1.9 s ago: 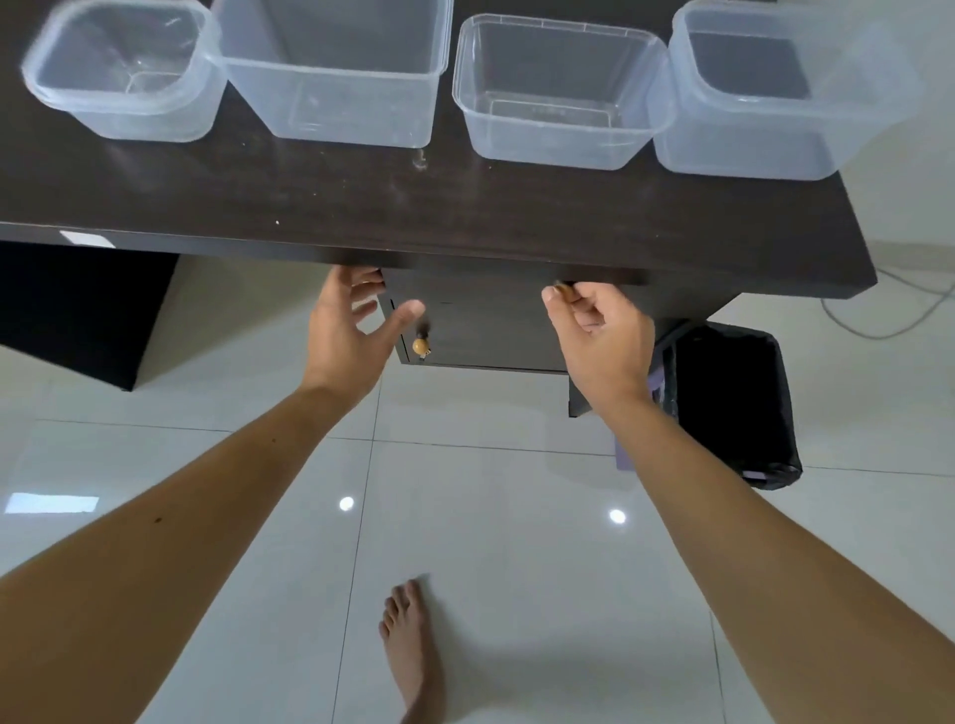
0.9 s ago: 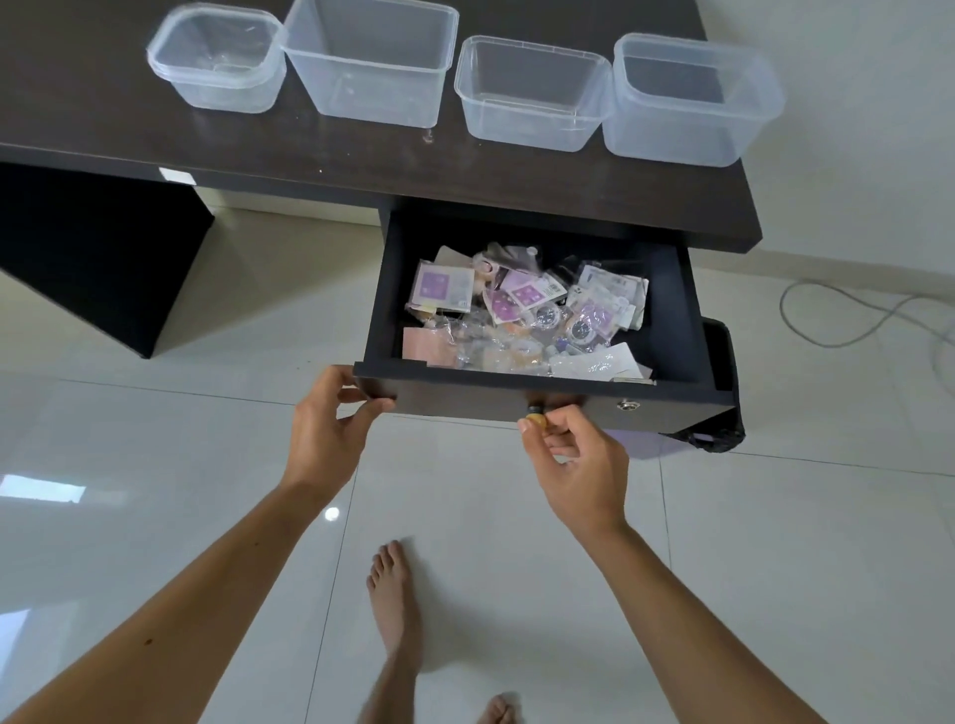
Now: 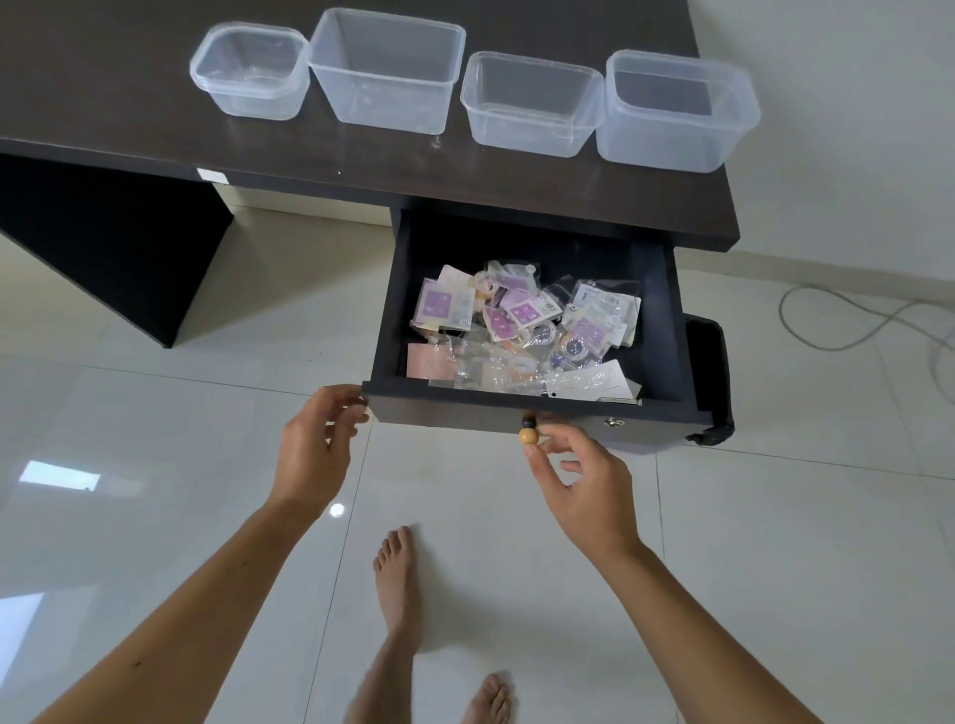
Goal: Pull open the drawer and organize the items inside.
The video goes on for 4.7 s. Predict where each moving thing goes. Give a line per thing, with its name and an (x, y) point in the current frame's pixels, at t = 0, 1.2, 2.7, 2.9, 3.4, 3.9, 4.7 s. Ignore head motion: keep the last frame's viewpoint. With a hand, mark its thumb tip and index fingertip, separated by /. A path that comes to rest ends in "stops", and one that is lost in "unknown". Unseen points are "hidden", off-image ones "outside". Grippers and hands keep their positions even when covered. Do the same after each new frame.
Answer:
bunch of clear and purple plastic wrappers: (510, 324) (510, 324) (523, 325) (512, 323) (499, 342) (496, 344) (493, 328)
left hand: (348, 409)/(361, 396) (483, 341)/(478, 336) (480, 322)/(488, 283) (480, 310)/(492, 299) (495, 346)/(503, 308) (488, 346)/(501, 331) (478, 303)/(493, 306)
right hand: (531, 447)/(539, 432) (567, 333)/(569, 330) (592, 305)/(597, 304) (559, 305)/(563, 302) (547, 294)/(589, 279) (544, 307)/(575, 300) (578, 303)/(594, 283)

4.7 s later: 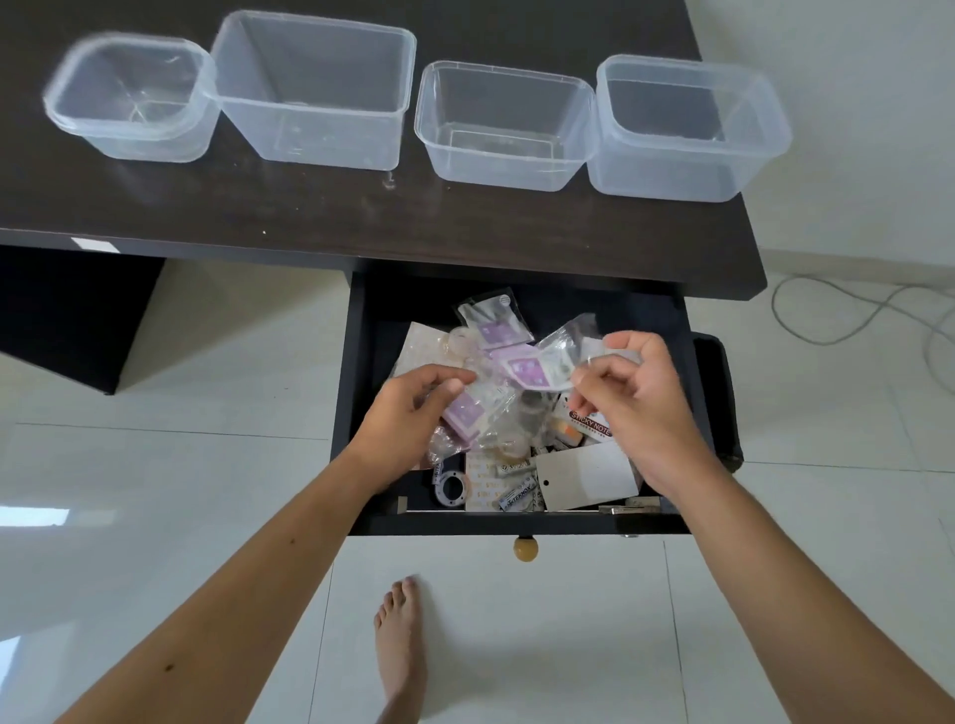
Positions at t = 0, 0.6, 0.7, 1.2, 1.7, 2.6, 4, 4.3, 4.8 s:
bunch of clear and purple plastic wrappers: (475, 409) (475, 431) (474, 431) (468, 431) (471, 418) (472, 400) (386, 374) (340, 393) (343, 402)
left hand: (455, 380)/(473, 380) (485, 431)/(481, 389) (480, 431)/(476, 392) (473, 428)/(471, 391) (474, 420)/(470, 353) (469, 411)/(467, 337) (361, 378)/(337, 311) (314, 403)/(281, 337) (314, 416)/(284, 347)
right hand: (577, 378)/(595, 349) (518, 403)/(518, 383) (517, 391)/(518, 377) (495, 332)/(527, 328) (573, 357)/(572, 347) (576, 422)/(588, 363) (532, 383)/(535, 364) (502, 420)/(516, 370) (527, 368)/(538, 356)

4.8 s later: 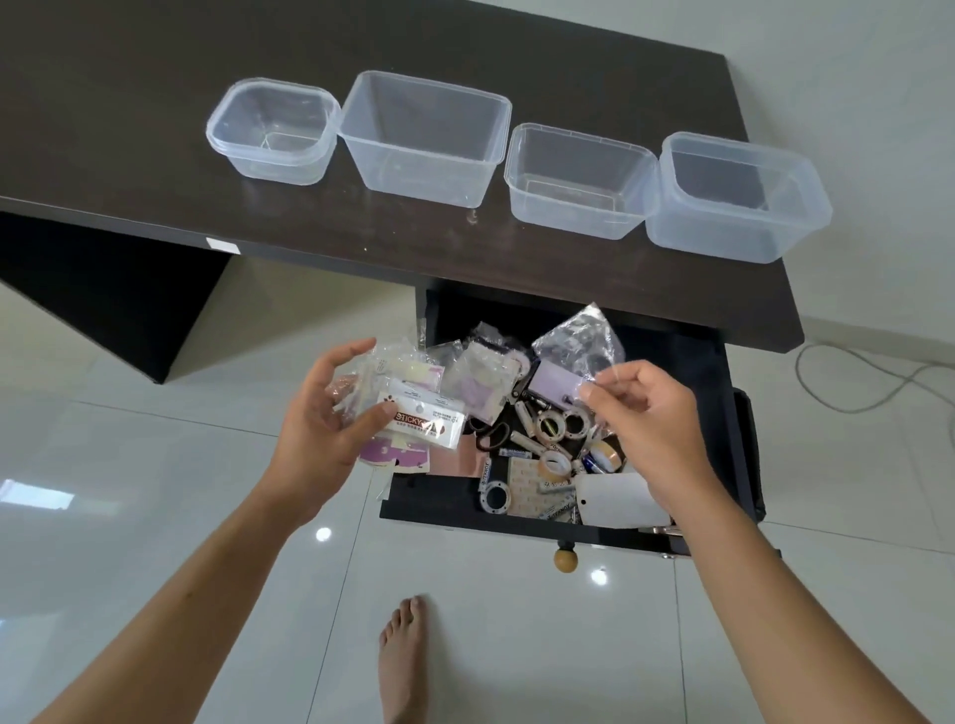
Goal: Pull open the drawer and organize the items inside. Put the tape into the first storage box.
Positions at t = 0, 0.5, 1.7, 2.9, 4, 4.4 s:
bunch of clear and purple plastic wrappers: (415, 403) (434, 403) (502, 407) (549, 408) (798, 441) (857, 438)
white packaging card: (618, 500) (618, 500) (618, 500) (632, 491) (863, 430) (924, 427)
left hand: (393, 411)/(375, 348) (415, 412)/(393, 353) (484, 399)/(481, 342) (541, 408)/(529, 364) (790, 434)/(788, 383) (855, 425)/(856, 395)
right hand: (583, 390)/(594, 381) (448, 429)/(478, 384) (650, 372)/(655, 366) (618, 496)/(621, 465) (821, 443)/(823, 419) (878, 439)/(885, 421)

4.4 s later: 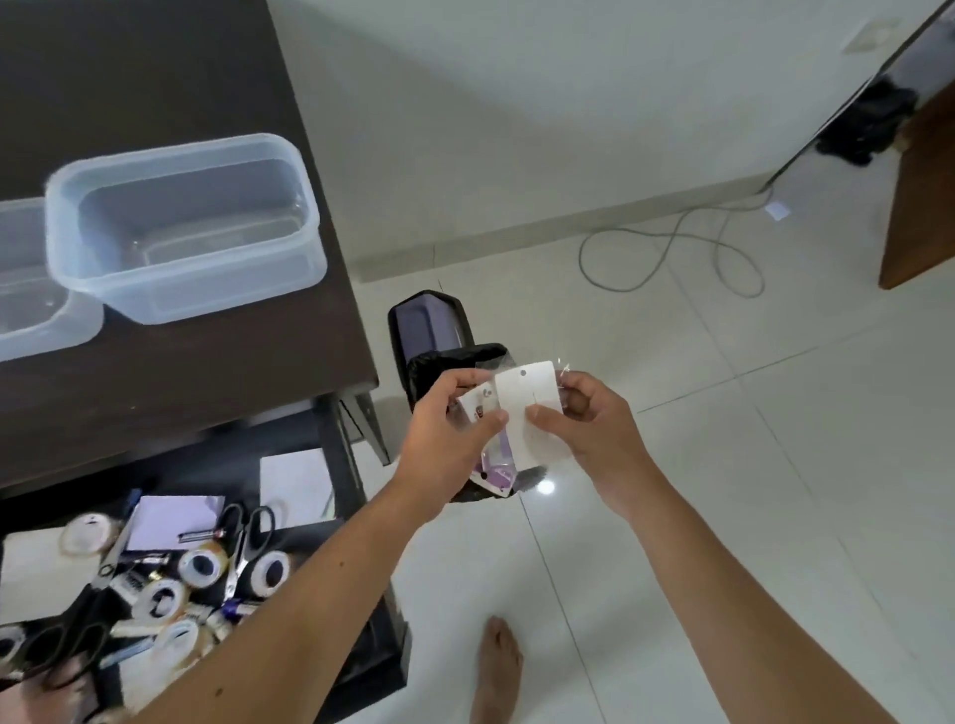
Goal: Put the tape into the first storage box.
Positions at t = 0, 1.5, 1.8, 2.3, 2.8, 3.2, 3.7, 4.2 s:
bunch of clear and purple plastic wrappers: (507, 427) (427, 497) hidden hidden hidden hidden hidden hidden
small tape roll: (270, 573) (270, 573) (270, 573) (291, 554) (260, 562) (247, 529) (248, 541) (250, 554)
small tape roll: (160, 600) (160, 600) (160, 600) (160, 600) (129, 617) (38, 607) (54, 559) (39, 567)
small tape roll: (88, 534) (88, 534) (88, 534) (88, 534) (88, 534) (88, 534) (86, 534) (73, 551)
left hand: (502, 414)/(492, 380) (415, 437)/(405, 399) (164, 594)/(148, 544) (153, 643)/(149, 591) (147, 638)/(148, 580) (59, 613)/(78, 574) (118, 564)/(78, 503) (103, 562)/(66, 529)
right hand: (532, 414)/(540, 386) (467, 416)/(467, 389) (251, 564)/(238, 534) (250, 611)/(240, 566) (224, 580)/(220, 576) (205, 568)/(184, 572) (196, 600)/(183, 548) (191, 595)/(148, 596)

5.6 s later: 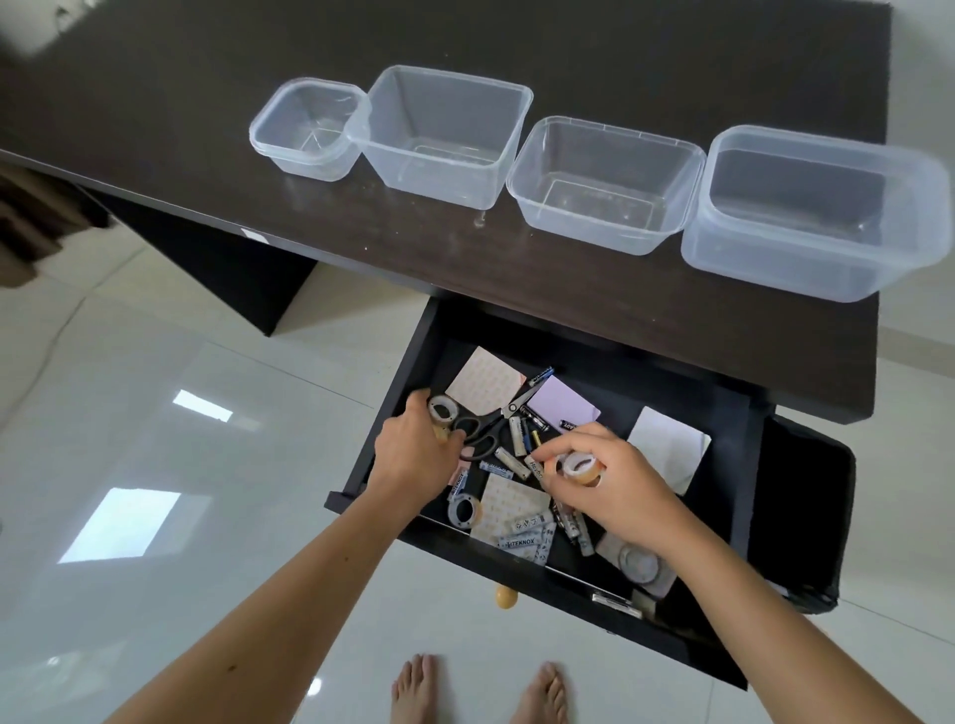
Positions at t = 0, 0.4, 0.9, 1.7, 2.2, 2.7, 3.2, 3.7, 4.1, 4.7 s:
small tape roll: (583, 469) (609, 467) (572, 484) (490, 489) (654, 497) (744, 520) (735, 517) (560, 414) (363, 235) (314, 50)
small tape roll: (570, 466) (594, 465) hidden hidden (636, 495) (720, 514) (713, 508) (543, 411) (353, 236) (308, 55)
small tape roll: (439, 433) (437, 426) (435, 415) (408, 400) (509, 454) (551, 492) (589, 528) (403, 422) (217, 248) (232, 80)
small tape roll: hidden hidden hidden (420, 399) hidden hidden hidden (420, 424) (237, 240) (246, 70)
small tape roll: (555, 467) (582, 468) hidden hidden (623, 494) (703, 508) (696, 500) (528, 408) (342, 239) hidden
small tape roll: (442, 409) (449, 416) (463, 399) (451, 394) hidden hidden hidden hidden (273, 246) hidden
small tape roll: (464, 511) (464, 511) (464, 511) (460, 511) (610, 493) (688, 504) (681, 496) (514, 406) (327, 240) (296, 53)
small tape roll: (639, 563) (639, 563) (639, 563) (639, 563) (639, 563) (639, 562) (611, 556) (445, 434) (271, 240) (263, 62)
left hand: (457, 424)/(422, 380) (458, 425)/(439, 399) (469, 413)/(459, 381) (459, 416)/(464, 354) (556, 492)/(538, 468) (628, 581)/(663, 536) (604, 583)/(630, 541) (435, 463)/(456, 413) (273, 270)/(272, 218) (278, 81)/(256, 38)
right hand: (543, 479)/(532, 459) (554, 491)/(565, 463) (523, 512)/(527, 486) (464, 513)/(461, 494) (588, 529)/(592, 484) (672, 533)/(678, 489) (663, 527)/(668, 477) (503, 440)/(493, 376) (323, 277)/(312, 219) (291, 86)/(282, 31)

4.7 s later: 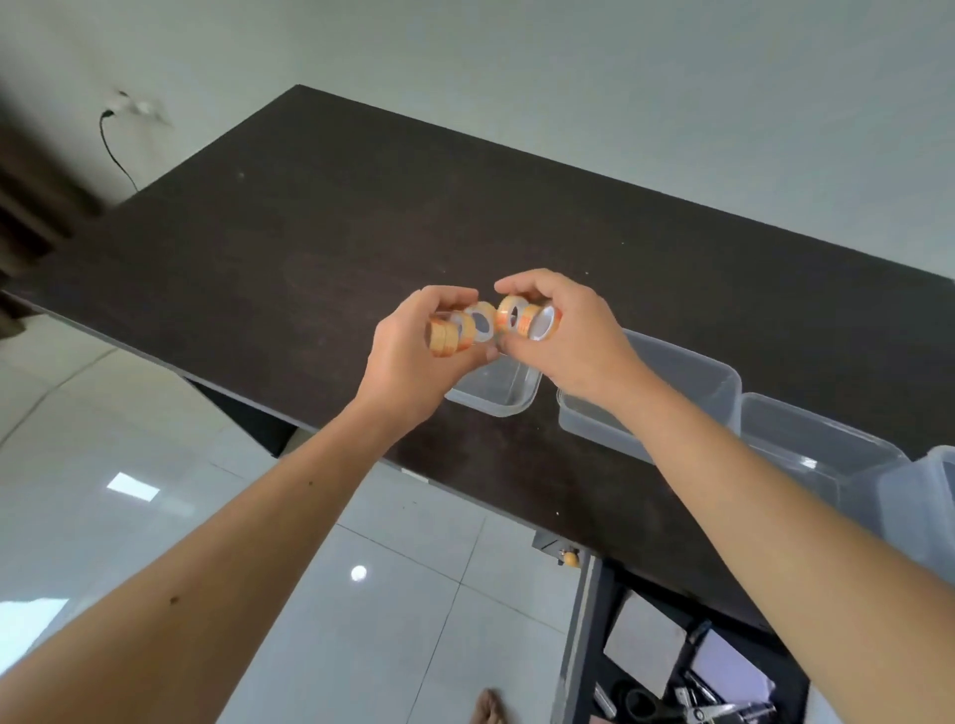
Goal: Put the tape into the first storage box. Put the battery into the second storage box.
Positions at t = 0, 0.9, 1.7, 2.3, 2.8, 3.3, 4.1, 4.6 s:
left hand: (497, 346)/(471, 295) (514, 377)/(479, 315) outside outside outside outside outside outside
right hand: (498, 342)/(498, 290) (553, 367)/(561, 317) outside outside outside outside outside outside

